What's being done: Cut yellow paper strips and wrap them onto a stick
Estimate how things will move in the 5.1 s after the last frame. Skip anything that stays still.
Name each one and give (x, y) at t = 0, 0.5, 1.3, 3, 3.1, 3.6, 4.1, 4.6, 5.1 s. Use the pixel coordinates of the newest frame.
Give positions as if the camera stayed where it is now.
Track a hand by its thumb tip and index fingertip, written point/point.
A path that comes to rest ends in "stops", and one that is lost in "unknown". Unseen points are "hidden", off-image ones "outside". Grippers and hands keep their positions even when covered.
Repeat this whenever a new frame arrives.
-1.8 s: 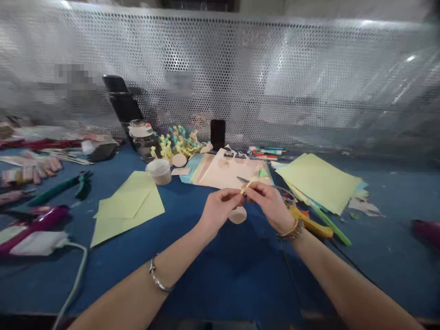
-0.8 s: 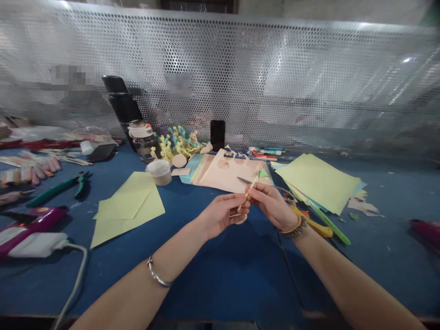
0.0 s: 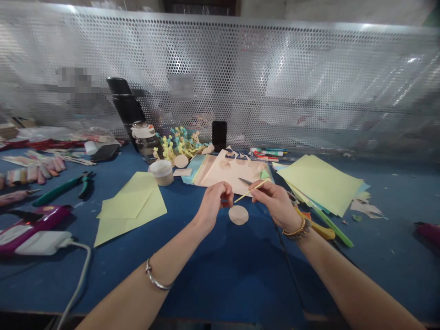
thin stick wrapped in yellow paper: (250, 192) (248, 189) (241, 189) (240, 189) (240, 189) (234, 193) stops
yellow hot glue gun: (313, 225) (313, 225) (313, 225) (326, 199) (335, 184) (273, 196) (275, 200) stops
left hand: (226, 190)/(227, 196) (250, 195)/(248, 194) (242, 190)/(240, 191) (239, 186)/(239, 189) (238, 185)/(239, 189) (232, 188)/(233, 192) (236, 189)/(236, 192) stops
right hand: (250, 190)/(249, 193) (250, 189)/(248, 189) (244, 196)/(244, 198) (338, 218)/(333, 199) (330, 205)/(329, 186) (270, 204)/(266, 211) (267, 207)/(265, 216) (266, 207)/(267, 218) (266, 207)/(269, 219)

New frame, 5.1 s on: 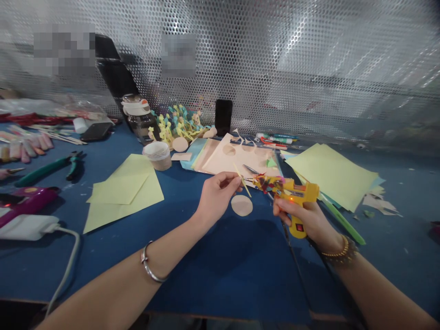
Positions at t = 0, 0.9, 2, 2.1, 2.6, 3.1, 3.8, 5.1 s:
thin stick wrapped in yellow paper: (243, 182) (242, 181) (242, 181) (242, 181) (242, 181) (245, 180) (250, 184) (256, 186)
yellow hot glue gun: (293, 195) (293, 196) (293, 196) (293, 196) (292, 197) hidden hidden (342, 232)
left hand: (242, 178)/(243, 181) (242, 179)/(243, 181) (243, 179)/(243, 181) (243, 178)/(243, 181) (242, 179)/(242, 181) (244, 178)/(244, 180) (250, 183)/(249, 184) (255, 188)/(255, 187)

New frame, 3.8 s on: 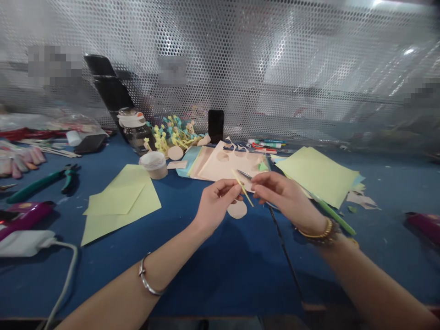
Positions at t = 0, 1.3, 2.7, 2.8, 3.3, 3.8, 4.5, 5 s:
thin stick wrapped in yellow paper: (243, 188) (248, 189) (247, 191) (248, 192) (248, 193) (249, 195) (252, 199) (252, 199)
left hand: (242, 186)/(242, 188) (247, 191)/(247, 190) (246, 190)/(245, 196) (246, 190)/(244, 196) (248, 192)/(246, 197) (249, 193)/(246, 200) (252, 194)/(250, 200) (252, 195)/(251, 202)
right hand: (256, 188)/(253, 184) (253, 202)/(250, 192) (254, 201)/(251, 193) (254, 202)/(251, 193) (255, 202)/(251, 194) (255, 205)/(252, 196) (258, 200)/(256, 199) (258, 202)/(255, 200)

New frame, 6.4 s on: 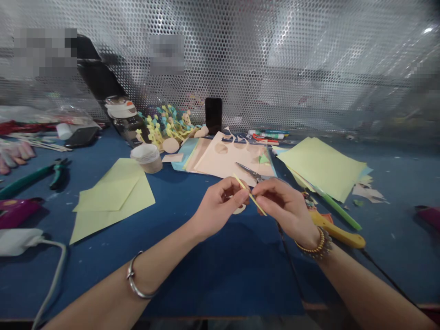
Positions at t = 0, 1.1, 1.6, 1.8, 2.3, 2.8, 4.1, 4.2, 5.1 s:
thin stick wrapped in yellow paper: (250, 194) (250, 195) (251, 196) (251, 195) (253, 198) (254, 200) (255, 202) stops
right hand: (257, 198)/(254, 196) (256, 198)/(254, 197) (259, 195)/(256, 194) (260, 192)/(258, 193) (255, 197)/(257, 203) (254, 197)/(257, 203) (254, 199)/(259, 209) stops

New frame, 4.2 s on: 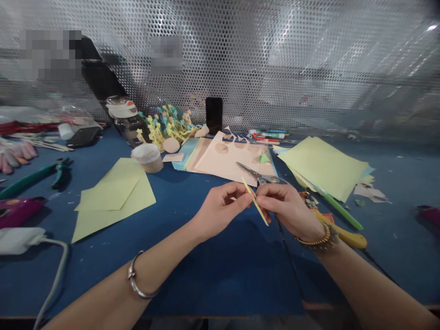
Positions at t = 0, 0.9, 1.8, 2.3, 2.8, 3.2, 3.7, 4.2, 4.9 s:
thin stick wrapped in yellow paper: (255, 202) (255, 204) (248, 189) (248, 187) (260, 190) (256, 204) (258, 215) stops
left hand: (255, 196)/(253, 202) (255, 196)/(251, 204) (243, 185)/(242, 191) (242, 184)/(242, 189) (251, 194)/(254, 201) (256, 202)/(256, 209) (260, 209)/(259, 214) (260, 210)/(259, 216) (250, 214)/(256, 217)
right hand: (255, 199)/(259, 208) (254, 201)/(258, 210) (252, 198)/(254, 202) (254, 196)/(255, 199) (265, 187)/(263, 189) (262, 194)/(261, 196) (260, 200)/(255, 199) (260, 201)/(255, 201) (260, 202)/(255, 204)

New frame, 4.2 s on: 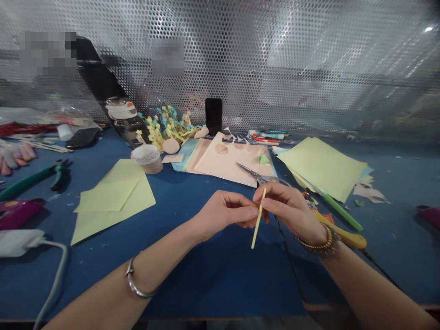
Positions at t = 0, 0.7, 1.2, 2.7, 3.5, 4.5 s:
left hand: (260, 211)/(259, 217) (250, 215)/(256, 218) (258, 214)/(258, 217) (260, 216)/(258, 221) (260, 216)/(258, 221) (255, 202)/(255, 214)

